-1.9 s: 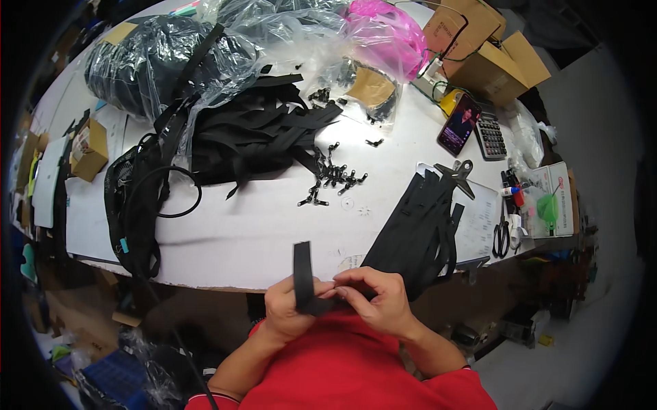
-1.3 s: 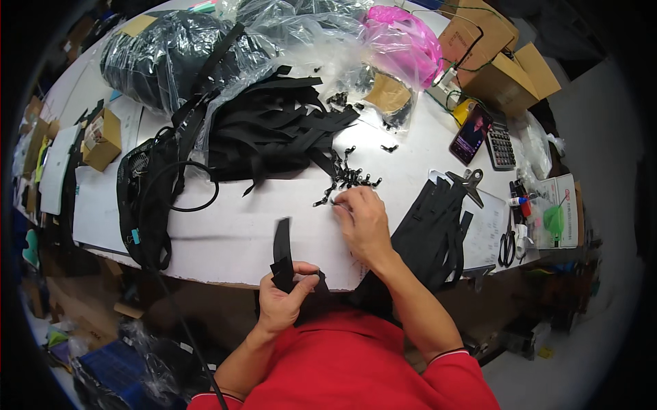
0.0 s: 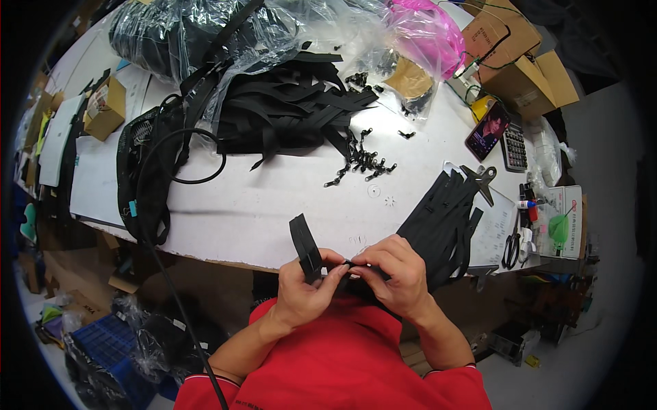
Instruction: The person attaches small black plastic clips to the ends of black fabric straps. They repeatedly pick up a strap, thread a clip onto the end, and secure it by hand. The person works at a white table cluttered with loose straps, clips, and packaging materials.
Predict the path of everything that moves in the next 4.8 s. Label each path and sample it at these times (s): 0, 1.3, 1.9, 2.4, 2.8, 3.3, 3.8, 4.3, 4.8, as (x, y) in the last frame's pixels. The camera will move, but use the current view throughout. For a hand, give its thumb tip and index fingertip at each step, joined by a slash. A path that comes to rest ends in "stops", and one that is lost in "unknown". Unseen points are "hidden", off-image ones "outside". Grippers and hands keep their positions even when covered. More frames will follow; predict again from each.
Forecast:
black fabric strap: (351, 277) (345, 282) (344, 283) (345, 279) (343, 280) (345, 278) (407, 235) hidden hidden
black fabric strap: hidden hidden hidden hidden hidden hidden (348, 266) (345, 254) (349, 286)
black fabric strap: (305, 242) (305, 235) (305, 242) (297, 240) (301, 243) (309, 236) (324, 240) (235, 231) (296, 240)
left hand: (342, 269)/(340, 261) (339, 263)/(344, 256) (336, 265)/(344, 258) (336, 265)/(342, 254) (333, 266)/(343, 259) (340, 268)/(340, 265) (349, 268)/(362, 258) (283, 255)/(274, 239) (344, 283)/(342, 252)
right hand: (358, 269)/(361, 261) (354, 272)/(351, 269) (352, 272)/(349, 271) (346, 271)/(349, 267) (343, 271)/(348, 270) (340, 290)/(349, 285) (415, 242)/(425, 217) (459, 240)/(462, 230) (361, 274)/(359, 260)

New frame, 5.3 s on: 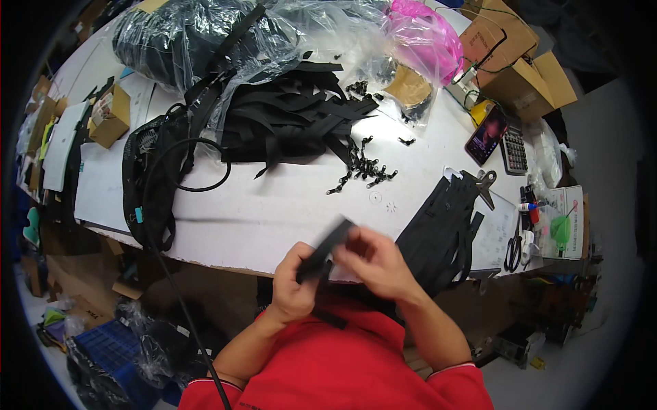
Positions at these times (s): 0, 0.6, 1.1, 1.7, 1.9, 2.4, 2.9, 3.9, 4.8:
black fabric strap: (324, 305) (329, 292) (346, 291) (354, 290) (357, 289) (363, 289) (357, 290) (349, 293) (349, 296)
black fabric strap: (324, 249) (302, 244) (311, 237) (313, 238) (317, 238) (323, 246) (312, 243) (310, 245) (317, 254)
small black clip: hidden (377, 224) (356, 261) (365, 264) (367, 266) (368, 267) (362, 263) (351, 272) (354, 276)
left hand: (324, 265)/(322, 261) (334, 264)/(335, 259) (348, 269)/(346, 260) (354, 273)/(351, 261) (356, 274)/(353, 262) (361, 275)/(356, 263) (355, 270)/(354, 261) (345, 270)/(353, 262) (345, 274)/(355, 266)
right hand: (346, 244)/(344, 234) (385, 222)/(378, 214) (369, 256)/(368, 249) (376, 262)/(374, 255) (376, 265)/(376, 258) (375, 269)/(377, 262) (371, 276)/(376, 271) (360, 277)/(360, 273) (360, 277)/(360, 276)

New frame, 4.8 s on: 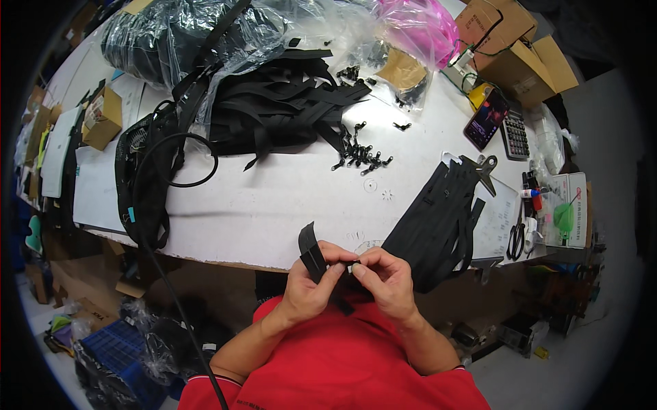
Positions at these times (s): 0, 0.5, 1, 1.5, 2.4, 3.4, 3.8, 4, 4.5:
black fabric strap: (344, 289) (346, 285) (344, 286) (349, 285) (348, 275) hidden hidden hidden hidden
black fabric strap: hidden hidden hidden hidden hidden (346, 267) (363, 284) (354, 282) (331, 285)
black fabric strap: (309, 246) (303, 247) (300, 250) (300, 255) (312, 247) (231, 237) (338, 267) (310, 260) (347, 270)
left hand: (339, 266)/(349, 258) (339, 268)/(348, 258) (336, 266)/(343, 259) (336, 269)/(342, 259) (343, 261)/(341, 260) (275, 253)/(273, 250) (347, 285)/(342, 278) (344, 285)/(343, 274) (329, 269)/(333, 262)
right hand: (355, 269)/(355, 268) (349, 269)/(354, 269) (345, 271)/(350, 269) (354, 265)/(357, 263) (342, 284)/(350, 280) (438, 256)/(441, 245) (362, 279)/(361, 271) (362, 278)/(360, 269) (358, 249)/(356, 234)

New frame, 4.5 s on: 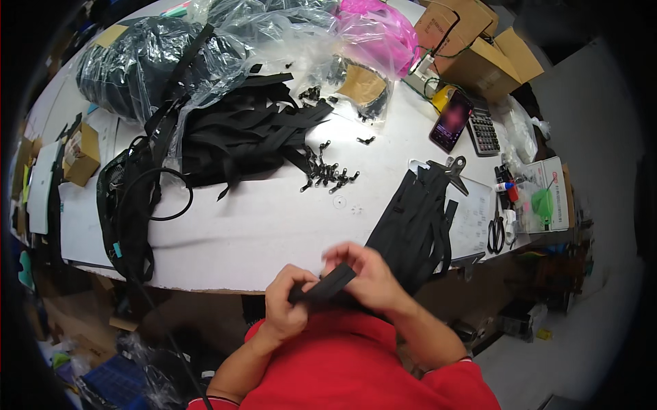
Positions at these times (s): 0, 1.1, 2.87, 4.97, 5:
black fabric strap: (313, 301) (322, 299) (329, 299) (323, 296) (323, 296)
black fabric strap: (326, 285) (283, 274) (281, 280) stops
small black clip: hidden (349, 261) (331, 285) (316, 286) (316, 286)
right hand: (334, 264)/(331, 250) (353, 254)/(350, 251) (335, 291)/(333, 285) (322, 287)/(326, 288) (322, 287)/(326, 287)

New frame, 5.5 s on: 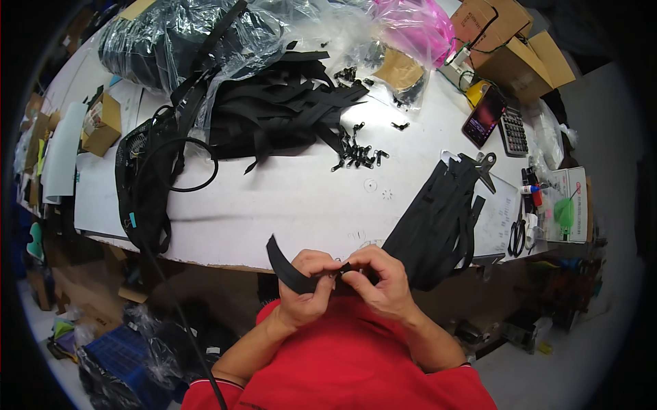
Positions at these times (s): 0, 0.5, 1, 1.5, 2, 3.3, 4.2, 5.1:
black fabric strap: (342, 281) (346, 282) (348, 280) (426, 233) hidden hidden hidden hidden
black fabric strap: (284, 268) (298, 257) (313, 249) (345, 254) (380, 262) (352, 279) (348, 273) (361, 279)
small black clip: hidden hidden hidden hidden hidden hidden (374, 234) (364, 260)
left hand: (331, 271)/(338, 264) (338, 268)/(338, 263) (342, 268)/(342, 269) (349, 277)/(368, 280) (324, 293)/(337, 287) (345, 260)/(345, 259) (344, 262)/(348, 250) (356, 266)/(352, 253)
right hand: (347, 271)/(350, 267) (351, 265)/(351, 261) (346, 285)/(351, 282) (448, 215)/(456, 205) (427, 232)/(428, 214) (356, 257)/(354, 250) (378, 236)/(375, 213) (368, 269)/(379, 245)

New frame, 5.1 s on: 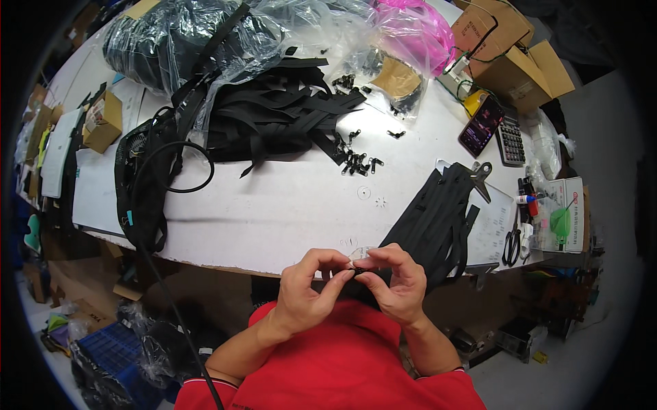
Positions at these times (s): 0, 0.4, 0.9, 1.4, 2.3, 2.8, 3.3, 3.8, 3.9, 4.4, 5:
black fabric strap: (351, 285) (343, 280) (345, 284) (345, 280) (347, 277) (346, 283) (397, 240) hidden hidden hidden hidden
small black clip: (355, 266) (337, 272) (343, 273) (345, 267) hidden hidden hidden hidden hidden hidden hidden
bundle of black straps with clips: (431, 225) (431, 225) (431, 225) (431, 225) (431, 225) (431, 225) (431, 225) (434, 221) (432, 217) (444, 228) (468, 343)
left hand: (347, 272)/(343, 259) (336, 268)/(347, 259) (337, 272)/(348, 260) (336, 268)/(345, 256) (338, 262)/(342, 256) (339, 266)/(337, 262) (362, 255)/(359, 236) (414, 290)/(416, 261) (408, 286)/(409, 259) (379, 247)/(377, 240) (370, 247)/(373, 242)
right hand: (359, 275)/(370, 252) (362, 274)/(367, 262) (353, 276)/(353, 273) (345, 275)/(350, 274) (352, 260)/(353, 259) (345, 278)/(350, 270) (411, 233)/(415, 231) (414, 220)/(465, 210) (412, 217)/(456, 200) (446, 223)/(453, 205) (477, 335)/(484, 326)

